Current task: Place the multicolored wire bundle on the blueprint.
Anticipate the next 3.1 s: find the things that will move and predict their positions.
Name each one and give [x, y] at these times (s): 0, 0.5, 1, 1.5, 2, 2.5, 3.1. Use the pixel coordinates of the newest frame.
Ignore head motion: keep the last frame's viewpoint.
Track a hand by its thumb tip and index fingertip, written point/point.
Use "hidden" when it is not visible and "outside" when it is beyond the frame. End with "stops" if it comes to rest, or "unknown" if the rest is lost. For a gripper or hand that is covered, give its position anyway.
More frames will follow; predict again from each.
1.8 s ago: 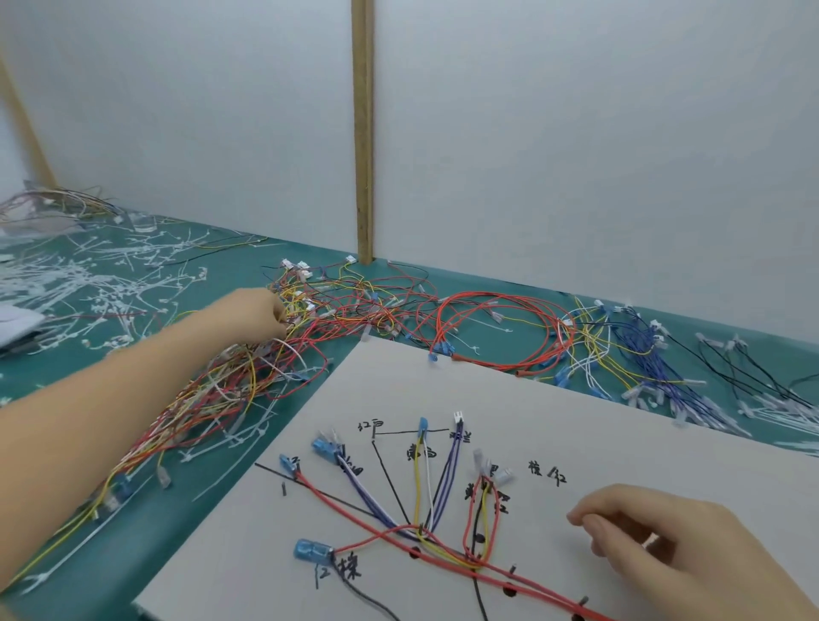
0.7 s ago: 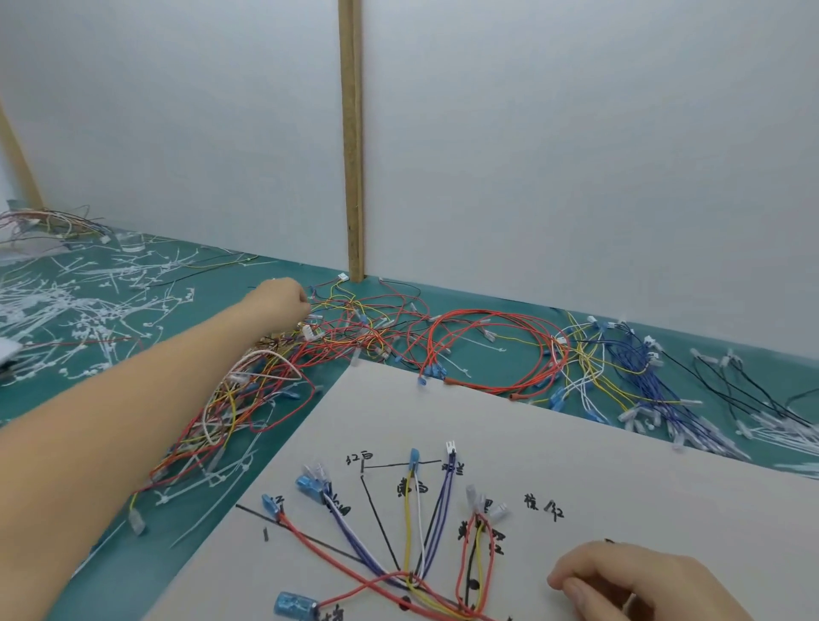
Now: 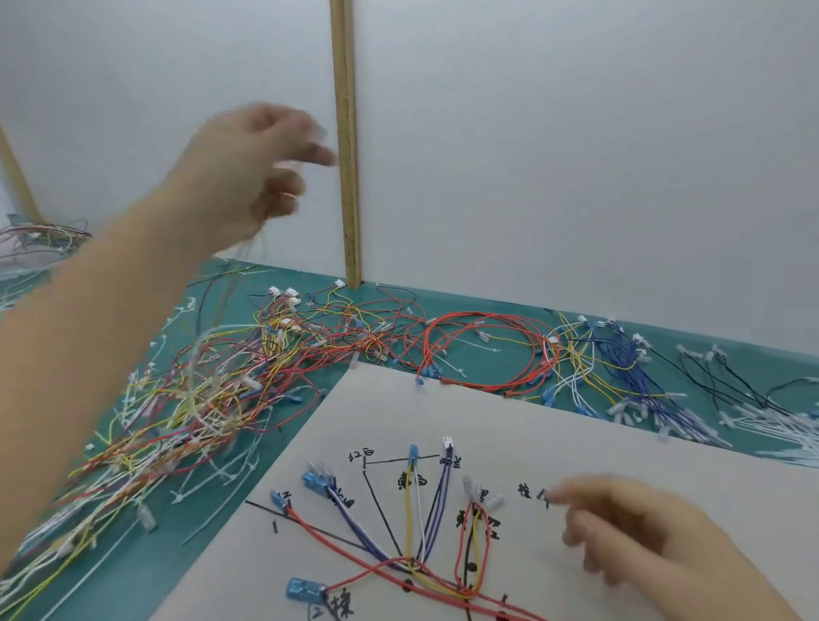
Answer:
multicolored wire bundle with white connector: [237, 275] [441, 415] [443, 368] [481, 401] hidden hidden [359, 402]
tangled pile of red, yellow and white wires: [230, 391] [230, 391] [230, 391] [204, 448] hidden hidden [189, 432]
left hand: [323, 120]/[318, 132] [449, 355]/[446, 370] [316, 379]/[296, 418] [330, 372]/[315, 385] unknown
right hand: [561, 520]/[537, 495] [448, 386]/[444, 362] [583, 330]/[590, 323] [665, 324]/[678, 317] unknown

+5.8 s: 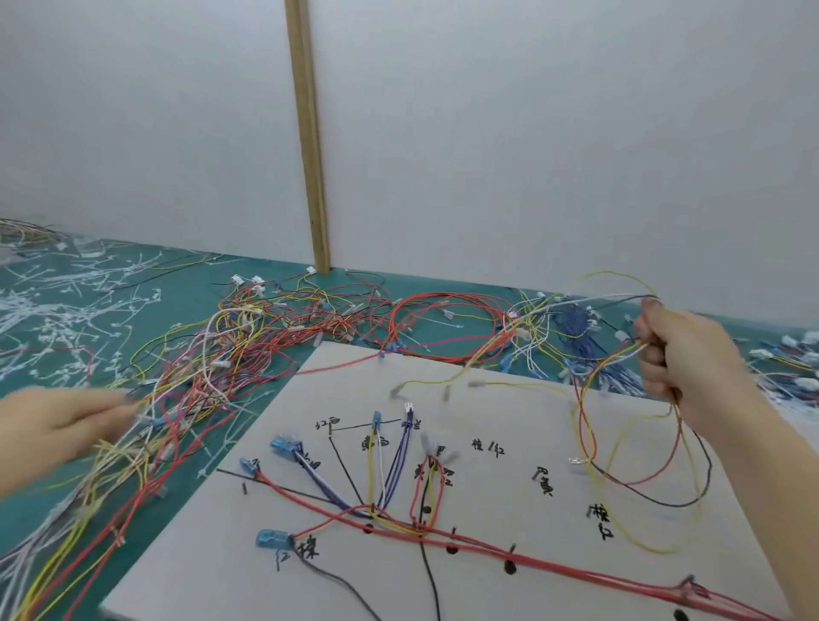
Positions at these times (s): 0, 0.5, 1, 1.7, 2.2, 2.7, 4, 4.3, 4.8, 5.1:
multicolored wire bundle with white connector: [621, 356] [651, 353] [634, 364] [637, 358] [628, 350] [631, 331] [600, 260] [595, 290] [577, 316] [536, 299]
tangled pile of red, yellow and white wires: hidden hidden [197, 412] [211, 374] [237, 349] [300, 290] stops
right hand: [643, 299]/[654, 334] [698, 303]/[697, 334] [686, 312]/[685, 341] [707, 296]/[695, 333] [616, 283]/[623, 331] [575, 266]/[573, 219] [605, 277]/[613, 287] [625, 330]/[569, 309] [579, 282]/[529, 339] [555, 382]/[545, 367]

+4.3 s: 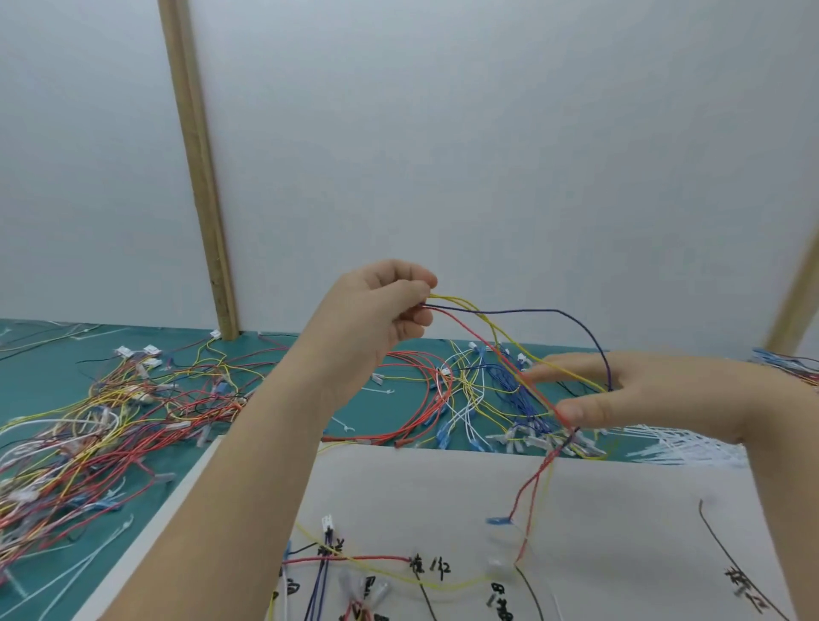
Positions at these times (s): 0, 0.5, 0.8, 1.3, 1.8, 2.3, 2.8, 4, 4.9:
multicolored wire bundle with white connector: [531, 365] [516, 400] [467, 373] [493, 293] [541, 246] [513, 376] [517, 390] [470, 359] [457, 353]
left hand: [422, 286]/[437, 285] [381, 281]/[402, 257] [306, 260]/[312, 224] [261, 239]/[259, 192] [298, 245]/[312, 195] [407, 309]/[411, 268] [479, 324]/[492, 313] [389, 294]/[378, 323] [291, 238]/[300, 262]
right hand: [575, 424]/[505, 383] [513, 363]/[464, 432] [500, 466]/[486, 449] [562, 349]/[561, 352] [707, 235]/[749, 231] [667, 412]/[626, 353] [488, 338]/[496, 342] [615, 400]/[649, 433] [660, 388]/[654, 408]

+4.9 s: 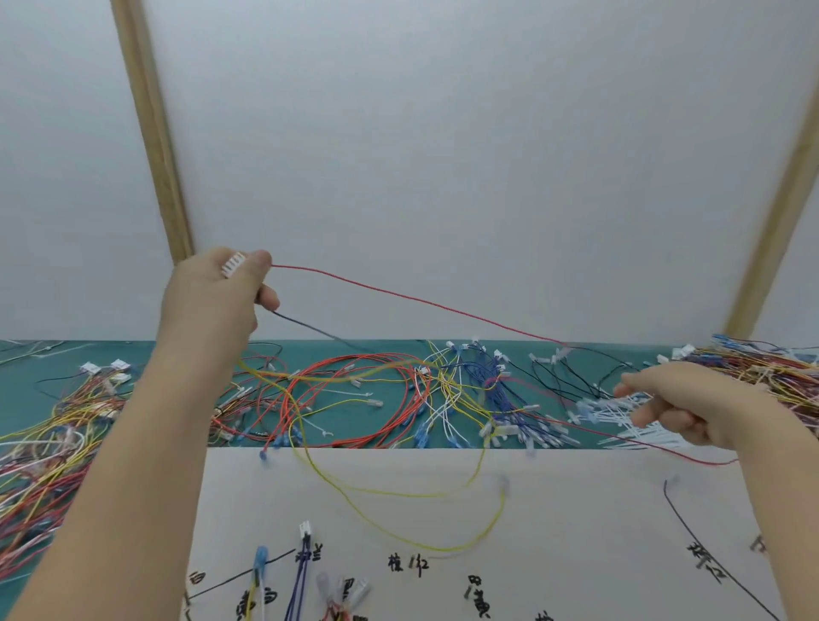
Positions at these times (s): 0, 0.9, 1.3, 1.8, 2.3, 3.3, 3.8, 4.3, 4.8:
multicolored wire bundle with white connector: [429, 352] [426, 344] [428, 340] [456, 414] [422, 386] [430, 408] [351, 349] [418, 414] [426, 371]
left hand: [257, 245]/[266, 269] [189, 253]/[198, 269] [170, 251]/[179, 267] [489, 310]/[465, 329] [431, 303]/[419, 333] [440, 326]/[432, 353] [273, 247]/[281, 264] [396, 266]/[430, 259] [348, 258]/[367, 266]
right hand: [625, 376]/[620, 396] [659, 359]/[657, 361] [654, 346]/[670, 371] [488, 336]/[500, 343] [501, 327]/[507, 326] [464, 326]/[473, 335] [569, 374]/[599, 401] [433, 347]/[432, 277] [628, 260]/[619, 264]

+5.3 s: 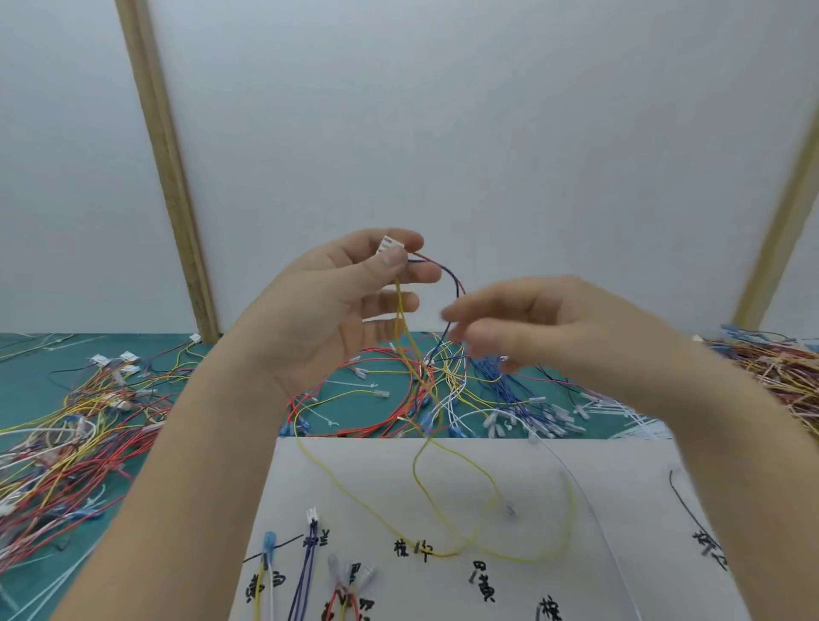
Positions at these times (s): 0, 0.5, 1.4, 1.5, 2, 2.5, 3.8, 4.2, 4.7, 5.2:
multicolored wire bundle with white connector: [435, 371] [436, 335] [481, 316] [487, 319] [484, 309] [474, 267] [462, 391] [442, 411] [459, 417] [422, 358]
left hand: [406, 249]/[428, 245] [393, 245]/[414, 248] [398, 283]/[416, 269] [394, 289]/[410, 290] [370, 274]/[379, 285] [302, 226]/[316, 254] [402, 288]/[419, 298] [431, 301]/[446, 303] [413, 292]/[440, 297] [289, 192]/[287, 240]
right hand: [458, 339]/[441, 333] [480, 312]/[466, 267] [580, 305]/[550, 289] [602, 295]/[570, 288] [592, 328]/[567, 288] [618, 331]/[589, 284] [527, 320]/[495, 334] [419, 330]/[418, 335] [437, 321]/[443, 334] [505, 431]/[491, 411]

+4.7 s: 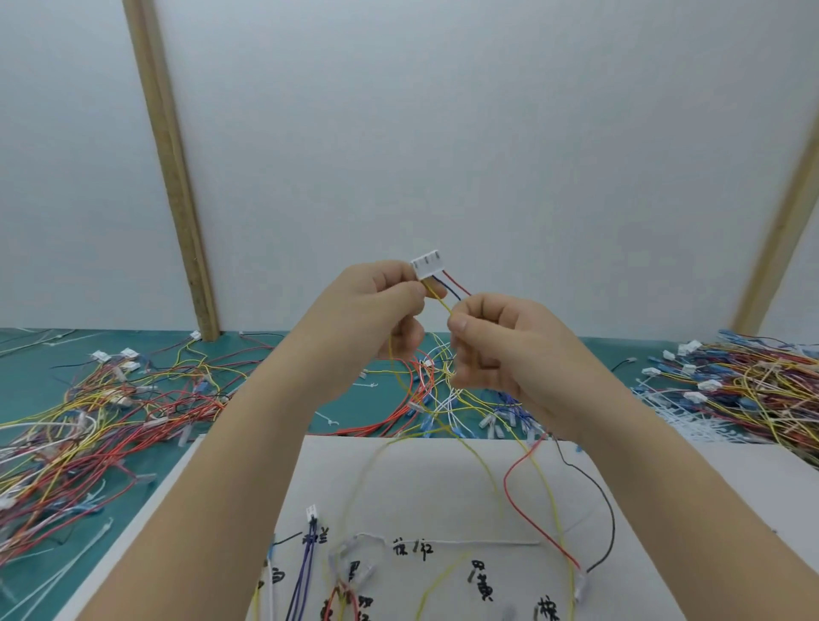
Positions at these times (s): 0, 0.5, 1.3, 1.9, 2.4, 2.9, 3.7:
multicolored wire bundle with white connector: [461, 416] [424, 357] [439, 304] [455, 268] [430, 317] [446, 388] [453, 371]
left hand: [416, 291]/[443, 297] [295, 191]/[293, 238] [308, 168]/[310, 215] [238, 165]/[263, 190] [234, 195]/[254, 221] [401, 208]/[417, 229] [415, 177]/[423, 195]
right hand: [440, 320]/[446, 334] [505, 431]/[492, 411] [579, 309]/[575, 308] [726, 218]/[725, 227] [650, 430]/[625, 378] [440, 339]/[422, 302] [448, 374]/[426, 370]

